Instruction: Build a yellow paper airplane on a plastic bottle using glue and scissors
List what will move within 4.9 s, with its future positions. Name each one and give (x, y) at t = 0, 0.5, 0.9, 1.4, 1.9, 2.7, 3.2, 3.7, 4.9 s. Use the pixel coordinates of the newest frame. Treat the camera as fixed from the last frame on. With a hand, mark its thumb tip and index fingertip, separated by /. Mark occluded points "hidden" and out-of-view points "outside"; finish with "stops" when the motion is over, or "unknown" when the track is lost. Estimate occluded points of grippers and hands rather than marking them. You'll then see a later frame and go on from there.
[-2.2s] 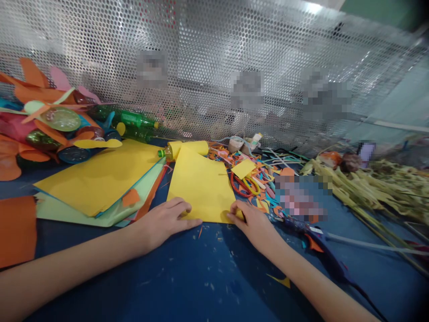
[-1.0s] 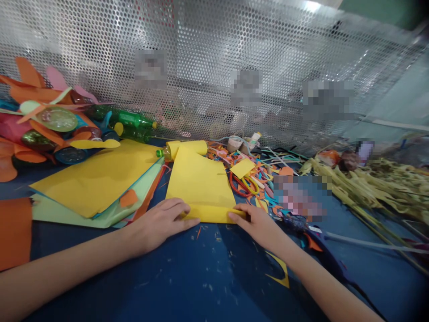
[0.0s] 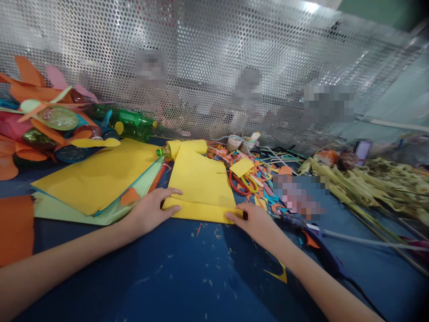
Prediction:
left hand: (179, 206)/(182, 194) (179, 206)/(183, 197) (181, 213)/(181, 207) (179, 213)/(169, 215) (176, 215)/(183, 202) (175, 219)/(181, 219) (176, 218)/(171, 222) (186, 242)/(197, 224) (195, 247)/(206, 226)
right hand: (228, 213)/(238, 221) (227, 214)/(236, 219) (229, 220)/(235, 223) (231, 218)/(239, 226) (228, 214)/(241, 223) (227, 215)/(240, 223) (227, 215)/(237, 222) (227, 216)/(236, 221) (228, 219)/(225, 215)

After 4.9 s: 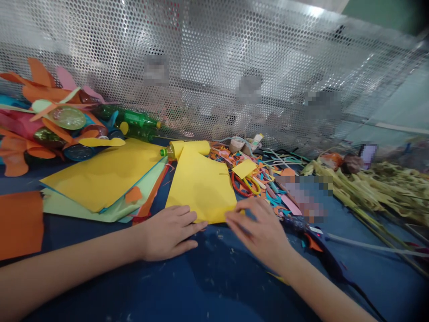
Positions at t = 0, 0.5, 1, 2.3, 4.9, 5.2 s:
left hand: (198, 245)/(209, 226) (196, 243)/(201, 227) (186, 233)/(173, 230) (177, 234)/(178, 226) (174, 219)/(166, 228) (176, 213)/(185, 196)
right hand: (231, 218)/(227, 215) (223, 232)/(217, 230) (238, 230)/(237, 236) (220, 234)/(209, 227) (241, 215)/(242, 217) (221, 227)/(213, 205)

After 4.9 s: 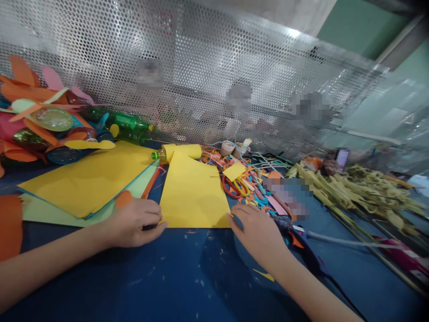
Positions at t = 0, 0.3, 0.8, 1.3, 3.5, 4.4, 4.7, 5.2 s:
yellow paper sheet: (194, 191) (195, 190) (196, 192) (211, 178) (204, 182) (187, 190) (189, 196) (191, 193)
left hand: (165, 222)/(156, 231) (167, 216)/(176, 199) (167, 224)/(177, 202) (152, 192)/(159, 171) (172, 192)/(202, 187) (196, 218)/(198, 200) (199, 217)/(205, 207) (194, 213)/(196, 198)
right hand: (230, 216)/(231, 218) (211, 228)/(204, 207) (213, 230)/(209, 219) (253, 213)/(256, 206) (235, 200)/(234, 194) (230, 200)/(229, 189) (229, 202)/(228, 189) (234, 196)/(228, 193)

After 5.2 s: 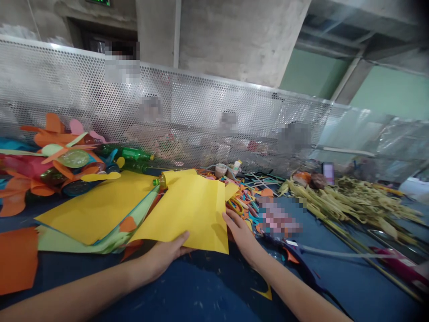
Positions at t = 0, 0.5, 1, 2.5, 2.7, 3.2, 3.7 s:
yellow paper sheet: (188, 213) (192, 217) (187, 210) (182, 202) (180, 202) (176, 184) (179, 190)
red and yellow handled scissors: hidden hidden hidden (232, 195) (231, 195) (231, 202) (234, 209)
left hand: (190, 230)/(192, 218) (190, 237)/(189, 224) (189, 226)/(189, 217) (187, 218)/(177, 204) (187, 219)/(177, 204) (181, 198)/(175, 186) (188, 204)/(187, 197)
right hand: (224, 213)/(220, 211) (225, 213)/(221, 213) (228, 216)/(223, 211) (235, 185)/(235, 197) (233, 191)/(233, 198) (231, 196)/(221, 209) (232, 199)/(224, 212)

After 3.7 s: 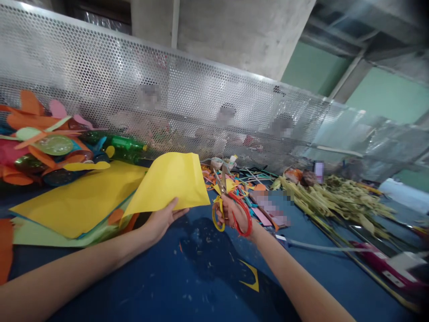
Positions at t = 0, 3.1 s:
yellow paper sheet: (172, 183) (162, 170)
red and yellow handled scissors: (228, 205) (216, 221)
left hand: (181, 199)/(180, 191) (176, 191)/(185, 191)
right hand: (226, 195)/(218, 208) (209, 215)/(206, 230)

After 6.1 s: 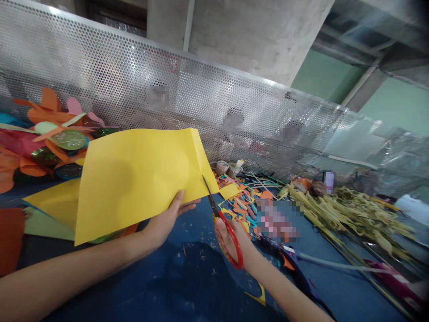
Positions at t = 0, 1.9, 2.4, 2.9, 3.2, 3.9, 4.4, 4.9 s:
yellow paper sheet: (144, 177) hidden hidden (180, 189) (179, 188) (181, 198) (178, 191) (170, 191)
red and yellow handled scissors: (222, 224) (228, 226) (227, 226) (226, 224) (225, 223) (226, 226) (224, 236) (223, 243)
right hand: (214, 217)/(221, 236) (223, 216)/(223, 242) (223, 216)/(220, 237) (222, 216)/(222, 236) (221, 217)/(220, 238) (217, 223)/(224, 244) (221, 240)/(220, 248) (224, 258)/(212, 256)

